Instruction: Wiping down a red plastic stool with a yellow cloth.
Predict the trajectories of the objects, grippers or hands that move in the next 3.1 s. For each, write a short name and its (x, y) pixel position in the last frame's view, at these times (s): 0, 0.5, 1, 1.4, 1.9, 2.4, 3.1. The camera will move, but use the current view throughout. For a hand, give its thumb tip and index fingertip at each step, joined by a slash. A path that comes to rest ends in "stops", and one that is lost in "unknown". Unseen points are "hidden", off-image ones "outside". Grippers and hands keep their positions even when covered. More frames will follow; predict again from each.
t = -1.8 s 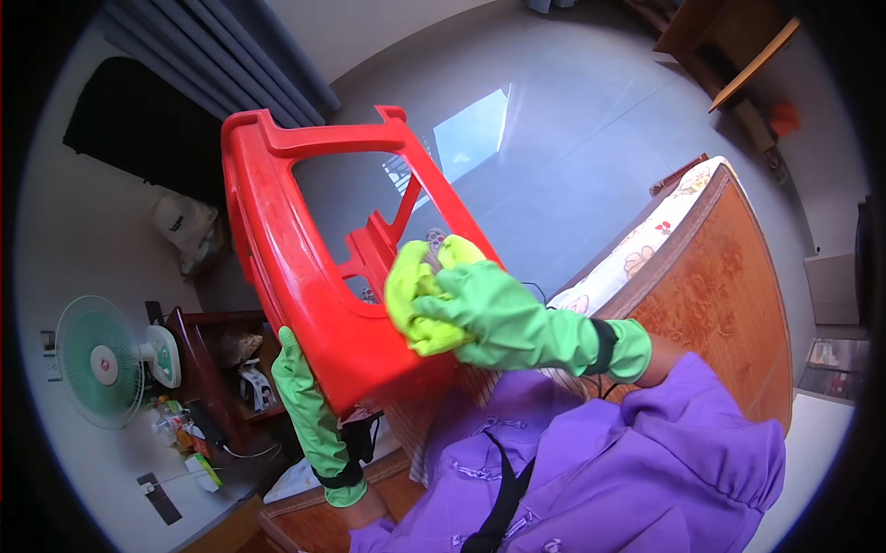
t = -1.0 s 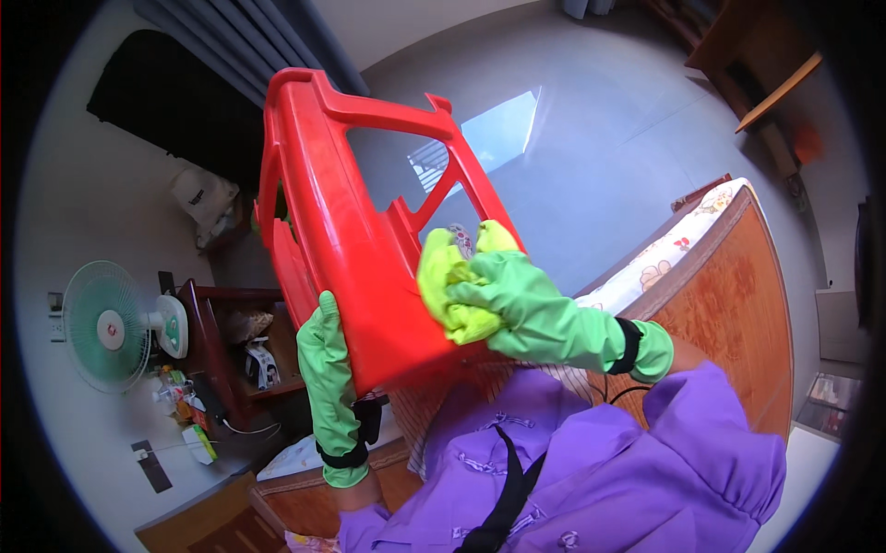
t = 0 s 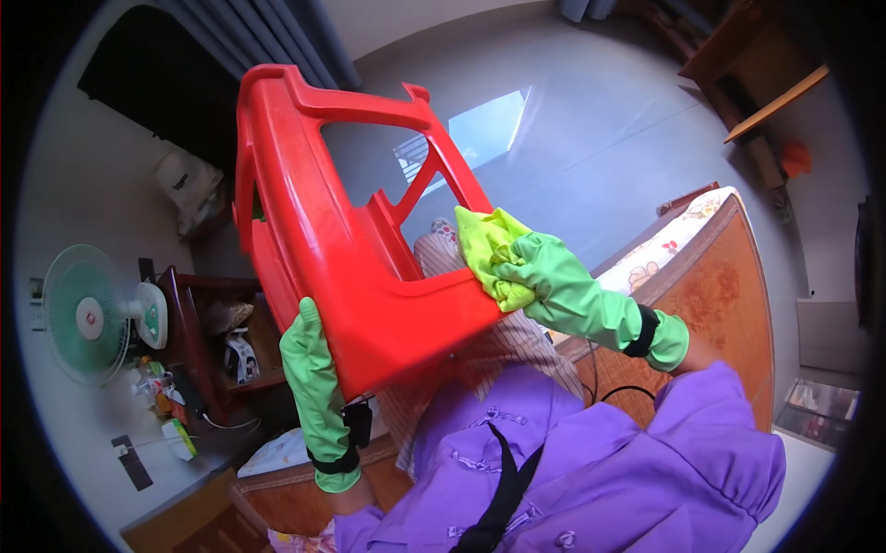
red plastic stool: (357, 235) (355, 241) (358, 245) (366, 242) (359, 240) (340, 241) (317, 248)
yellow cloth: (491, 254) (393, 292) (482, 253) (489, 225) (510, 215) (522, 203) (429, 163)
left hand: (303, 302)/(345, 306) (283, 311)/(328, 305) (291, 310)/(335, 323) (285, 301)/(332, 314) (292, 315)/(327, 309) (303, 309)/(340, 334) (314, 306)/(351, 329)
right hand: (510, 303)/(497, 276) (406, 349)/(379, 313) (498, 288)/(484, 273) (516, 235)/(500, 228) (552, 225)/(508, 210) (562, 204)/(514, 179) (425, 216)/(408, 176)

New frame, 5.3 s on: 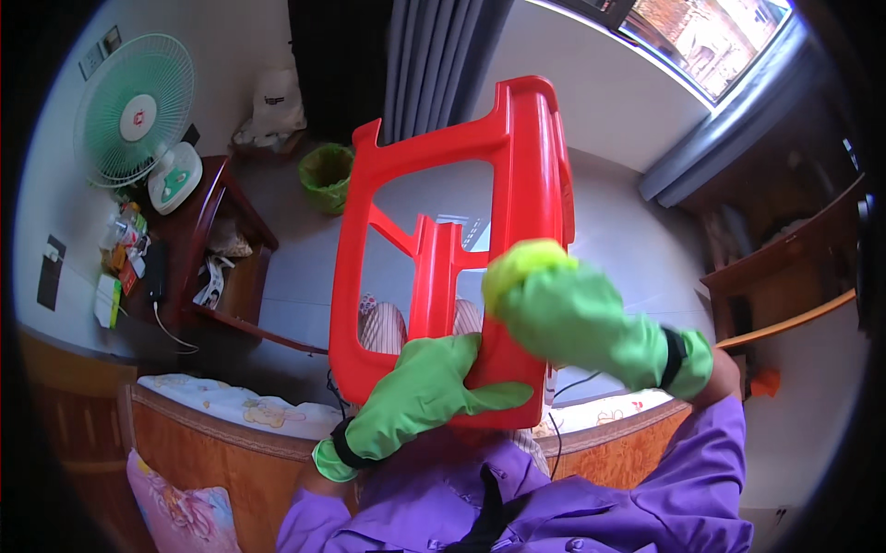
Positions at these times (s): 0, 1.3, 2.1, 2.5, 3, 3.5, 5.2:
red plastic stool: (446, 256) (471, 250) (457, 252) (467, 266) (459, 265) (458, 269) hidden
yellow cloth: (523, 271) (568, 229) (545, 130) (597, 149) (611, 172) (546, 177) (580, 188)
left hand: (516, 397)/(489, 360) (526, 393)/(473, 365) (545, 428)/(496, 389) (550, 412)/(500, 379) (552, 420)/(506, 382) (561, 421)/(508, 387) unknown
right hand: (534, 322)/(530, 313) (527, 129)/(528, 131) (528, 153)/(530, 144) (563, 146)/(541, 142) (590, 143)/(577, 110) (525, 154)/(518, 141) (547, 163)/(535, 130)

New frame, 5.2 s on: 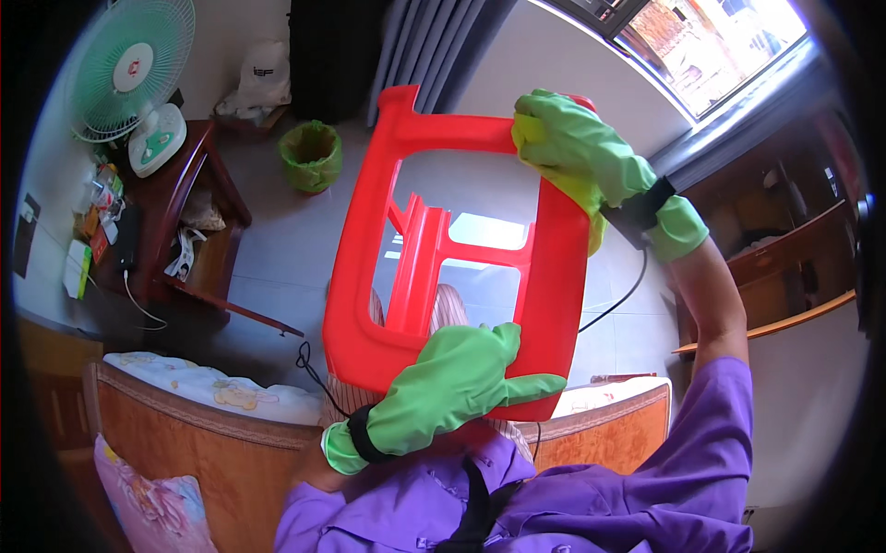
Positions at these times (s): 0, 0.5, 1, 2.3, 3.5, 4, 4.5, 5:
yellow cloth: (565, 177) (568, 185) (580, 182) (579, 172) (567, 159) (564, 143) (618, 157) (517, 135)
right hand: (536, 151)/(526, 119) (544, 155)/(527, 127) (553, 155)/(543, 123) (560, 156)/(562, 120) (559, 123)/(567, 120) (551, 158)/(567, 148) (664, 75)/(655, 67) (547, 145)/(536, 129)

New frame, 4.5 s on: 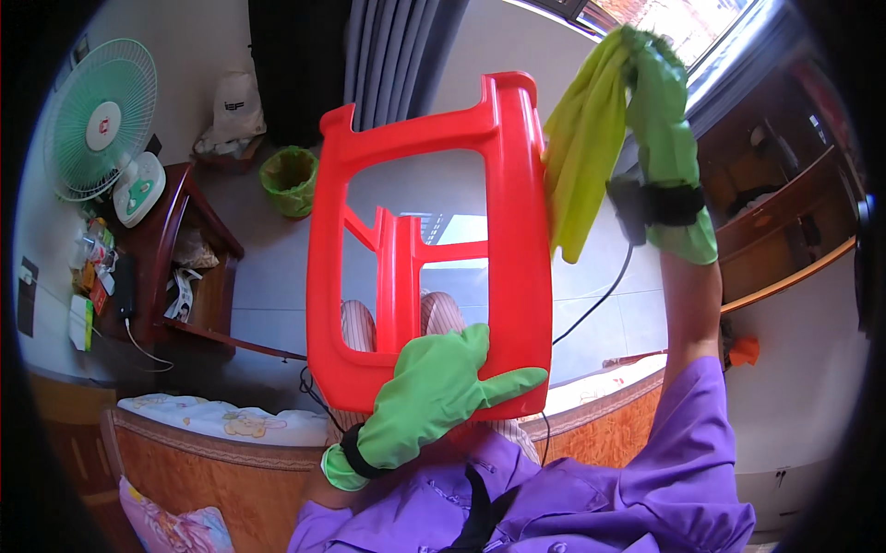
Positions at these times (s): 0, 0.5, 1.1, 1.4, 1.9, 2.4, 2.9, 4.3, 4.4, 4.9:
red plastic stool: (429, 253) (422, 257) (422, 252) (434, 253) (424, 258) (428, 262) (430, 260) (419, 259) (411, 261) (456, 248)
yellow cloth: (584, 138) (473, 134) (557, 111) (521, 109) (501, 108) (511, 113) (529, 105) (455, 149) (465, 155) (498, 177)
left hand: (528, 384)/(469, 358) (500, 382)/(503, 351) (515, 392)/(500, 355) (532, 387)/(481, 356) (479, 370)/(497, 339) (487, 373)/(482, 343) (550, 373)/(490, 353) (522, 387)/(470, 365) (504, 376)/(457, 356) (507, 398)/(448, 376)
right hand: (618, 45)/(608, 38) (504, 140)/(493, 124) (576, 96)/(573, 94) (507, 141)/(506, 130) (491, 153)/(483, 145) (494, 149)/(491, 139) (515, 145)/(513, 141) (418, 164)/(405, 154) (457, 161)/(443, 150) (554, 179)/(543, 151)

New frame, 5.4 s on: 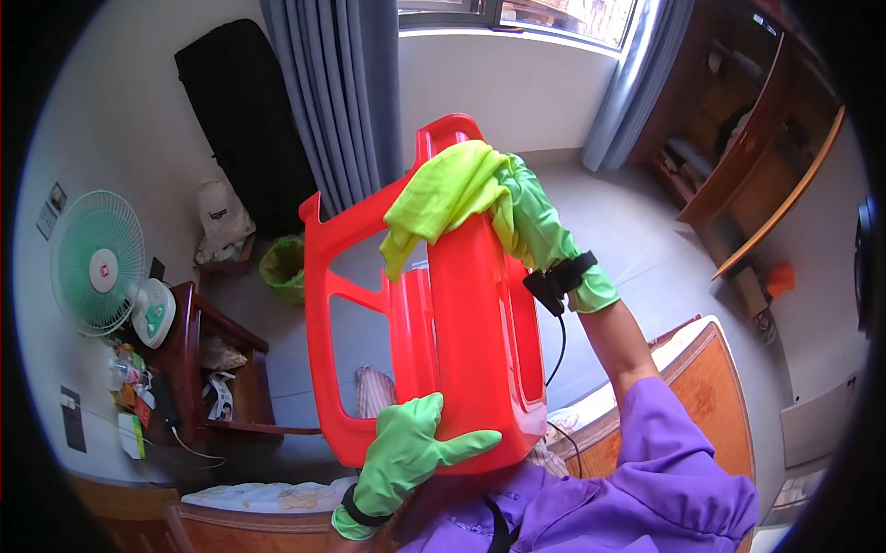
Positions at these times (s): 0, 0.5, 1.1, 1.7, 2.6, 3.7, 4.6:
red plastic stool: (436, 307) (413, 288) (387, 327) (397, 319) (396, 318) (390, 334) (387, 331)
yellow cloth: (450, 196) (399, 178) (381, 260) (400, 271) (379, 237) (369, 257) (380, 289)
left hand: (488, 438)/(439, 426) (427, 419)/(404, 383) (403, 352)/(374, 325) (405, 336)/(390, 331) (399, 332)/(367, 323) (428, 337)/(402, 331) (434, 347)/(399, 327)
right hand: (495, 163)/(487, 163) (465, 131)/(457, 122) (435, 226)/(438, 183) (469, 249)/(449, 223) (416, 193)/(422, 184) (399, 202)/(386, 178) (418, 255)/(392, 230)

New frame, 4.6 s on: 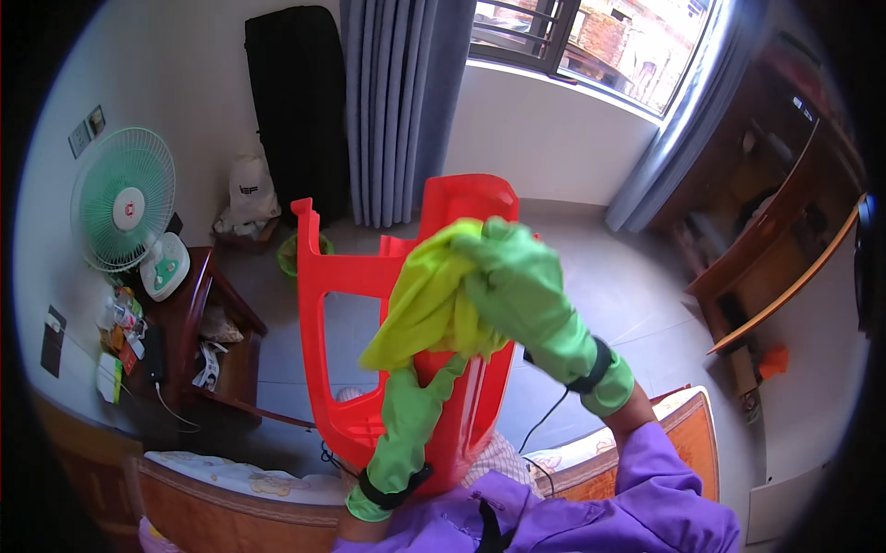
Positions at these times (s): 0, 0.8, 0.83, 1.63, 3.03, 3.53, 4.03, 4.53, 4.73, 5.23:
red plastic stool: (415, 339) (424, 327) (424, 326) (430, 328) (423, 319) (422, 326) (431, 311) (434, 320) (431, 318) (425, 318)
yellow cloth: (432, 297) (465, 267) (472, 262) (434, 227) (443, 304) (489, 277) (444, 370) (430, 339) (445, 325) (489, 296)
left hand: (459, 363)/(426, 337) (453, 349)/(421, 334) (452, 348)/(420, 334) (458, 337)/(434, 338) (427, 349)/(413, 337) (437, 356)/(427, 350) (380, 342)/(411, 343) (372, 361)/(389, 345) (372, 355)/(386, 342) (366, 345)/(384, 334)
right hand: (474, 274)/(457, 246) (523, 241)/(518, 212) (528, 235)/(523, 206) (449, 179)/(457, 159) (474, 343)/(475, 306) (533, 262)/(540, 219) (428, 393)/(440, 359) (434, 346)/(435, 312) (465, 319)/(474, 280) (505, 301)/(509, 268)

